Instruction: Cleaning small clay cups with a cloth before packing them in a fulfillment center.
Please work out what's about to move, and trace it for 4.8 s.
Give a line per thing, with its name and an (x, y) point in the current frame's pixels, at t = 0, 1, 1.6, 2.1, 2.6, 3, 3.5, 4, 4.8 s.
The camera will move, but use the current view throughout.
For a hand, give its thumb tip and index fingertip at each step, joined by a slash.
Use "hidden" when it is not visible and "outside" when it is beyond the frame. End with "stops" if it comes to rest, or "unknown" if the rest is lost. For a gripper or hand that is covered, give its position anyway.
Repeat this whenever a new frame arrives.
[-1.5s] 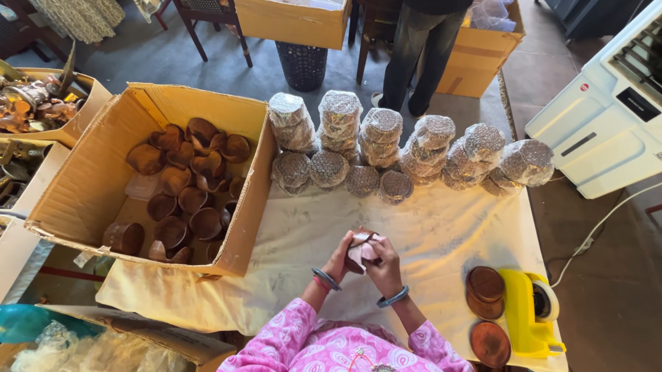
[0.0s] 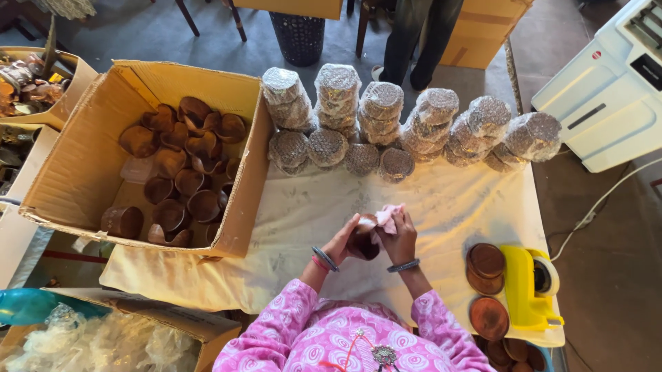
small brown clay cup: (363, 239) (367, 232) (366, 241) (348, 220) (348, 221) (350, 224) (355, 237) (373, 231) (366, 248)
pink cleaning cloth: (388, 217) hidden (390, 227) (386, 231) (363, 257) (382, 225) (361, 273) (371, 261) (391, 240)
left hand: (356, 217)/(373, 224) (369, 233)/(361, 208) (360, 225)/(365, 210) (326, 208)/(348, 204) (329, 214)/(345, 199) (333, 214)/(350, 202) (341, 228)/(353, 200) (360, 222)/(356, 213) (359, 225)/(357, 219)
right hand: (377, 225)/(390, 211) (367, 258)/(358, 243) (381, 230)/(386, 219) (381, 227)/(388, 217) (366, 241)/(361, 237) (371, 222)/(382, 217) (358, 248)/(350, 245) (368, 246)/(368, 243) (378, 241)/(381, 233)

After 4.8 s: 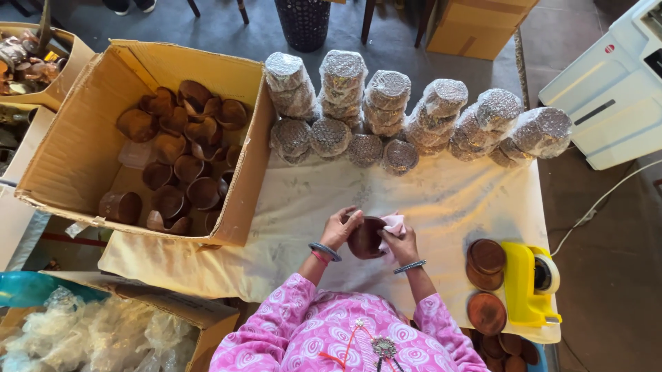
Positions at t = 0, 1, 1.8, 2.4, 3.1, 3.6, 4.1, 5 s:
small brown clay cup: (367, 238) (364, 252) (372, 245) (382, 214) (371, 213) stops
pink cleaning cloth: (392, 229) (388, 226) (396, 241) (423, 271) (426, 225) (437, 275) (441, 229) (430, 228)
left hand: (360, 214)/(357, 207) (359, 241)/(373, 223) (366, 235)/(372, 206) (377, 206)/(366, 193) (371, 272)/(375, 276) (360, 274)/(363, 281) (352, 265)/(357, 276) (283, 260)/(286, 255)
right hand: (379, 231)/(381, 222) (372, 242)/(379, 222) (388, 234)/(387, 234) (417, 257)/(417, 258) (417, 236)/(429, 212) (426, 279)/(428, 268) (435, 237)/(441, 215) (421, 235)/(435, 215)

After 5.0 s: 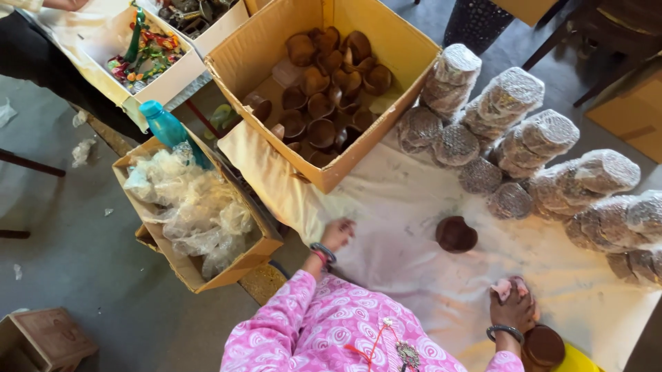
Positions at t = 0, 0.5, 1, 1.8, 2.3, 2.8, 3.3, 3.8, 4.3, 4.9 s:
pink cleaning cloth: (505, 288) (504, 289) (504, 290) (538, 296) stops
left hand: (351, 227)/(354, 224) (295, 181)/(289, 173) (358, 225)/(360, 221) (379, 246)/(379, 253) (384, 245)/(383, 252) (385, 244)/(382, 251) (377, 235)/(374, 242) (374, 232)/(371, 238) (373, 230)/(370, 236) (375, 227)/(371, 233)
right hand: (489, 288)/(516, 280) (498, 288)/(504, 295) (471, 293)/(474, 290) outside outside outside outside outside (397, 356)/(411, 347) (427, 364)/(432, 366)

